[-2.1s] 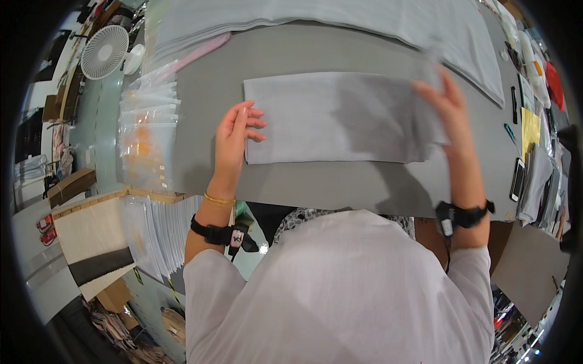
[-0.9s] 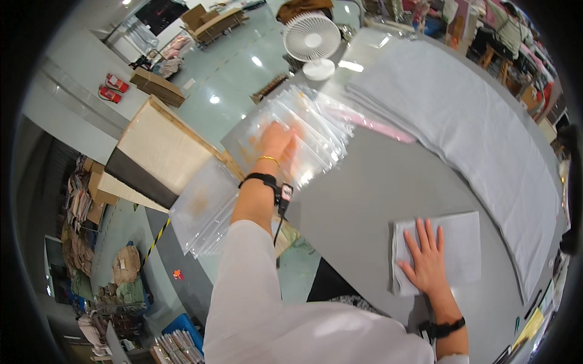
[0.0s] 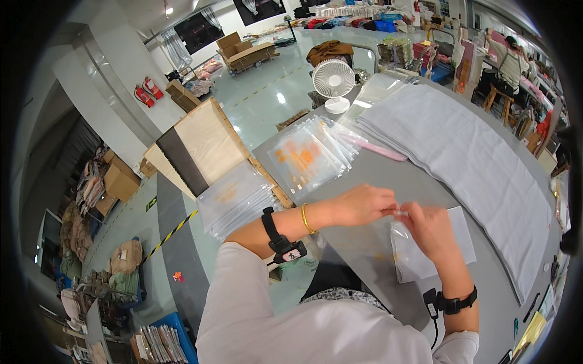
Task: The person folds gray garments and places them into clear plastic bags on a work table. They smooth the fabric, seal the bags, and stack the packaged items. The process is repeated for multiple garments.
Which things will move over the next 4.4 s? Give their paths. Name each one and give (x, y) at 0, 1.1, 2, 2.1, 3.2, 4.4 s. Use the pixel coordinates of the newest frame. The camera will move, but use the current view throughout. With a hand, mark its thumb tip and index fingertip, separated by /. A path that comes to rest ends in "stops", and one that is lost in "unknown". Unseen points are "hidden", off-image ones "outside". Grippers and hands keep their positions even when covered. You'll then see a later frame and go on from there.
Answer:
gray fabric garment: (434, 245) (434, 245) (413, 271) (411, 270) (407, 226) (405, 225)
clear plastic bag with gold print: (366, 244) (386, 173) (422, 226) (424, 225) (410, 219) (401, 217)
left hand: (391, 216)/(393, 211) (358, 138)/(365, 131) (398, 250)/(412, 240) (396, 247)/(412, 237) (368, 261)/(374, 249) (361, 262)/(362, 255)
right hand: (398, 218)/(406, 211) (444, 258)/(457, 236) (398, 270)/(407, 258) (397, 267)/(407, 254) (386, 266)/(387, 241) (458, 253)/(456, 246)

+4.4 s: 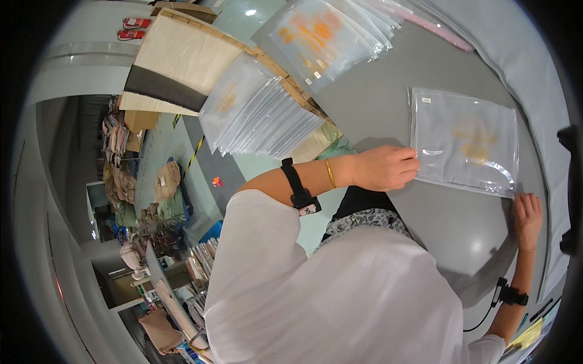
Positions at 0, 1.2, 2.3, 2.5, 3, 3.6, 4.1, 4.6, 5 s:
gray fabric garment: (465, 142) (240, 89) hidden hidden hidden hidden hidden hidden hidden
clear plastic bag with gold print: (465, 142) (241, 89) hidden hidden hidden hidden hidden hidden hidden
gray fabric garment: (533, 64) (533, 64) hidden hidden (570, 221) (501, 210) (522, 236) (549, 242) (544, 232)
left hand: (403, 181)/(405, 174) (219, 111)/(247, 119) (542, 103)/(537, 119) (532, 82)/(531, 90) (459, 40)/(458, 42) outside (533, 123)/(539, 130) (541, 104)/(541, 101) (546, 125)/(546, 125)
right hand: (514, 204)/(515, 195) (481, 176)/(482, 176) unknown

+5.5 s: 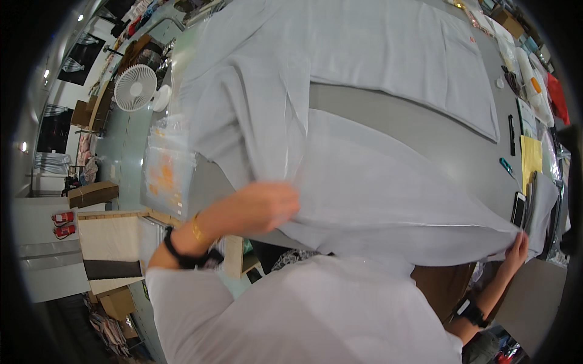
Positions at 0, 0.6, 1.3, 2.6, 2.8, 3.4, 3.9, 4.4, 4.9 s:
gray fabric garment: (319, 168) (291, 186) (301, 183) (296, 141) (274, 124) (268, 310) (323, 137) (329, 150) (330, 156)
left hand: (289, 213)/(286, 210) (264, 122)/(264, 116) (285, 126)/(282, 125) (122, 158)/(118, 151) (72, 162)/(69, 152) unknown
right hand: (521, 231)/(519, 228) (284, 149)/(282, 147) (322, 125)/(324, 120) (448, 10)/(452, 10) unknown

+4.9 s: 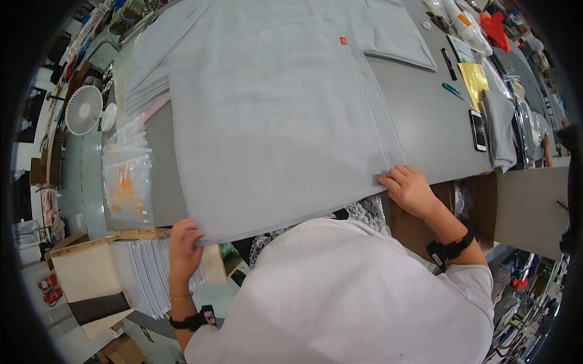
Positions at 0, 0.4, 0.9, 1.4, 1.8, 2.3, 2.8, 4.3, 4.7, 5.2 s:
gray fabric garment: (278, 123) (268, 114) (273, 117) (270, 102) (275, 103) (270, 137) (265, 142) (284, 123) (293, 125) (293, 125)
clear plastic bag with gold print: (128, 194) (128, 194) (128, 194) (128, 194) (128, 194) (128, 194) (128, 194) (136, 191) (156, 173) (240, 226)
left hand: (198, 245)/(198, 235) (152, 166)/(152, 161) (183, 212)/(179, 190) (154, 115)/(156, 118) (211, 140)/(198, 118) (202, 146)/(214, 144) (221, 155)/(220, 152) (124, 171)/(127, 178) (150, 186)/(151, 181) (195, 231)/(194, 223)
right hand: (390, 193)/(383, 182) (371, 103)/(371, 108) (382, 155)/(377, 128) (349, 43)/(362, 55) (369, 82)/(380, 86) (274, 116)/(278, 91) (297, 164)/(295, 120) (270, 190)/(245, 171) (205, 196)/(198, 190) (300, 216)/(308, 197)

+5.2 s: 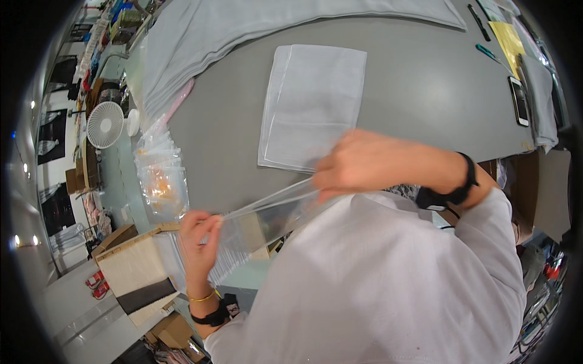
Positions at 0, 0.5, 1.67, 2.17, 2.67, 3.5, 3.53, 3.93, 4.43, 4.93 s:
gray fabric garment: (312, 107) (312, 107) (342, 114) (315, 125) (271, 111) (264, 108) (264, 109) (262, 109) (257, 108) (251, 111)
clear plastic bag with gold print: (264, 218) (185, 202) (240, 131) (231, 113) (237, 118) (239, 116) (239, 117) (241, 114) (238, 109) (234, 120)
left hand: (224, 225)/(222, 218) (143, 212)/(134, 197) (288, 146)/(273, 129) (257, 144)/(265, 110) (338, 180)/(328, 150) (269, 156)/(264, 136) (255, 146)/(252, 126) (267, 134)/(254, 108) (284, 145)/(277, 115) (277, 173)/(272, 161)
right hand: (322, 208)/(330, 187) (319, 123)/(301, 89) (325, 122)/(319, 108) (291, 140)/(284, 117) (303, 124)/(275, 115) (291, 138)/(272, 126) (291, 140)/(271, 126) (276, 158)/(258, 124) (292, 129)/(270, 98) (286, 94)/(280, 62)

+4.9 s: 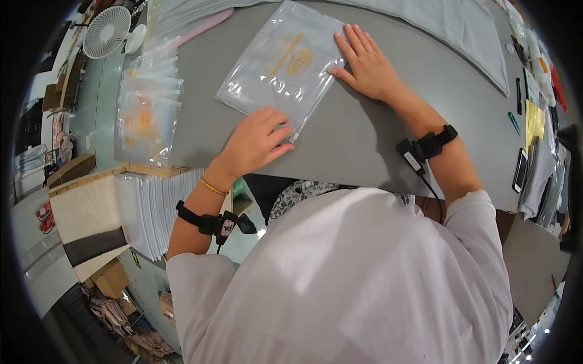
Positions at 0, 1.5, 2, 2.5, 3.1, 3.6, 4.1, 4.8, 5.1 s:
gray fabric garment: (284, 68) (288, 74) (267, 116) (124, 228) (137, 211) hidden hidden hidden hidden
clear plastic bag with gold print: (284, 68) (288, 74) (267, 116) (124, 228) (137, 211) hidden hidden hidden hidden
gray fabric garment: (410, 13) (410, 13) (410, 13) (410, 13) (410, 13) outside outside (470, 3) (384, 53)
left hand: (289, 143)/(290, 129) (300, 89)/(291, 58) (271, 193)/(261, 183) (133, 258)/(129, 234) (155, 213)/(162, 205) (220, 113)/(228, 112) outside/(334, 3) (180, 23)/(198, 20) (148, 96)/(158, 93)
right hand: (330, 67)/(338, 34) (302, 72)/(283, 43) (295, 110)/(272, 80) (258, 143)/(233, 123) (260, 148)/(244, 129) (407, 25)/(412, 17) (418, 3)/(411, 3) (452, 155)/(458, 150) (416, 199)/(425, 198)

